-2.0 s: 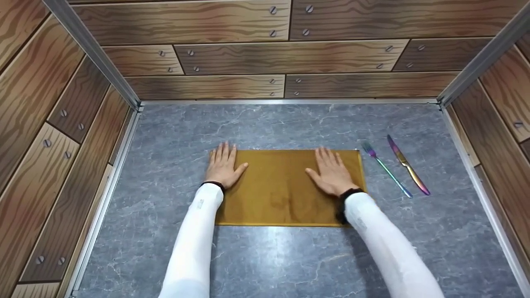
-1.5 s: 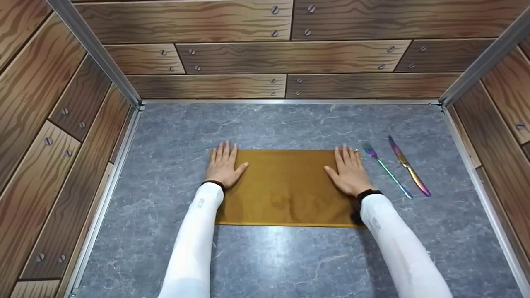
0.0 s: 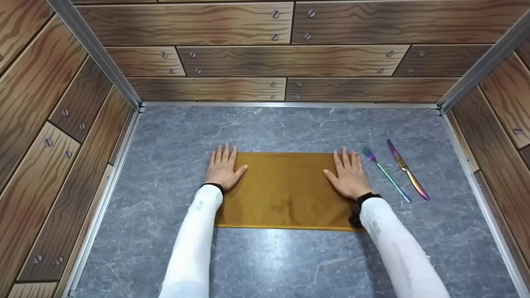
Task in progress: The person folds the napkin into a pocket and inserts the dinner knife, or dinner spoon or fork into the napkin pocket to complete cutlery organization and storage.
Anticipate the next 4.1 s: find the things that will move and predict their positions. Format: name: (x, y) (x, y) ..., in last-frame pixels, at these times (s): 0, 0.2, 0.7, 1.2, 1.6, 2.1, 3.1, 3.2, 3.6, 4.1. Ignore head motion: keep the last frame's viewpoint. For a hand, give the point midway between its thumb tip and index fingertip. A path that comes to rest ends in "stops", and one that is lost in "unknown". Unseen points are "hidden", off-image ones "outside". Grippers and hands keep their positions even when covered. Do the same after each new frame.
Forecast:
left hand: (250, 160) (250, 160) (249, 158) (256, 154) (313, 191) (366, 237) (374, 227) (374, 225) (374, 227) (369, 227)

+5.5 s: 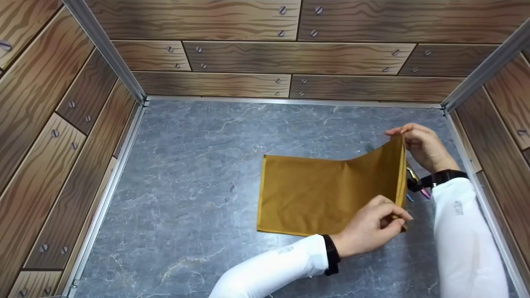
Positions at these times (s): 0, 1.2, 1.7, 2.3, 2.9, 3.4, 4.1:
mustard-gold cloth napkin: (340, 194) (312, 196) (300, 200) (299, 202) (295, 201) stops
left hand: (406, 221) (296, 224) (284, 230) (272, 235) (264, 234) (261, 233) (274, 193)
right hand: (402, 139) (300, 146) (285, 157) (275, 163) stops

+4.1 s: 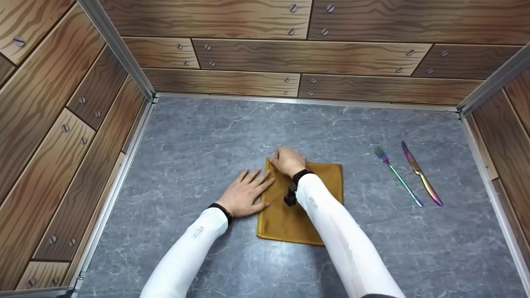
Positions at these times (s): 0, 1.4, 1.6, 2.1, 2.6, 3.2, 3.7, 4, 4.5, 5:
mustard-gold cloth napkin: (299, 203) (305, 192) (302, 189) stops
left hand: (279, 194) (306, 174) (305, 172) (300, 171) (296, 167) (293, 165) (293, 165) (290, 163) (294, 196) (293, 198)
right hand: (282, 165) (312, 173) (310, 173) (314, 170) unknown

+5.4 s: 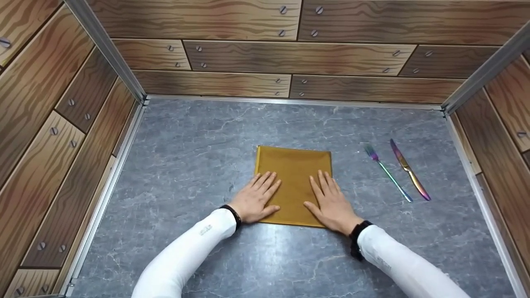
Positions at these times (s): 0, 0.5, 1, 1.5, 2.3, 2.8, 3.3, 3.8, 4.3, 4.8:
right hand: (314, 193) (316, 193) (315, 193) (317, 193) (330, 230) (329, 236) (330, 234) (337, 217) (338, 203) (338, 187)

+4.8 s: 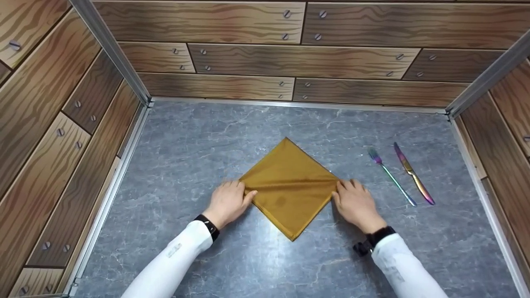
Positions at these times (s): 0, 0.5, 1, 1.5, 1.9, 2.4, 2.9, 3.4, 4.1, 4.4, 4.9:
left hand: (257, 193) (259, 204) (265, 216) (270, 223) (271, 223) (271, 223) (277, 211) (312, 215) (338, 215) (334, 203) (316, 176)
right hand: (341, 190) (336, 172) (333, 165) unknown

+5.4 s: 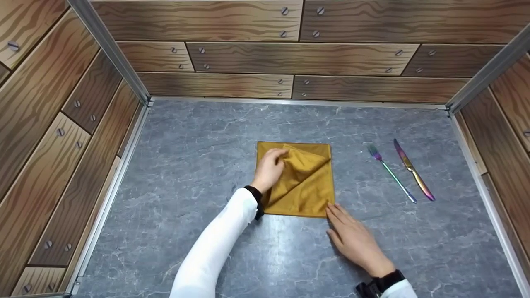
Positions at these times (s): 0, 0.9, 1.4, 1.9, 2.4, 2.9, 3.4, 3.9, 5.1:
left hand: (292, 159) (272, 156) (271, 157) (271, 159) (273, 160) (274, 159) (292, 191) (291, 199) (291, 199)

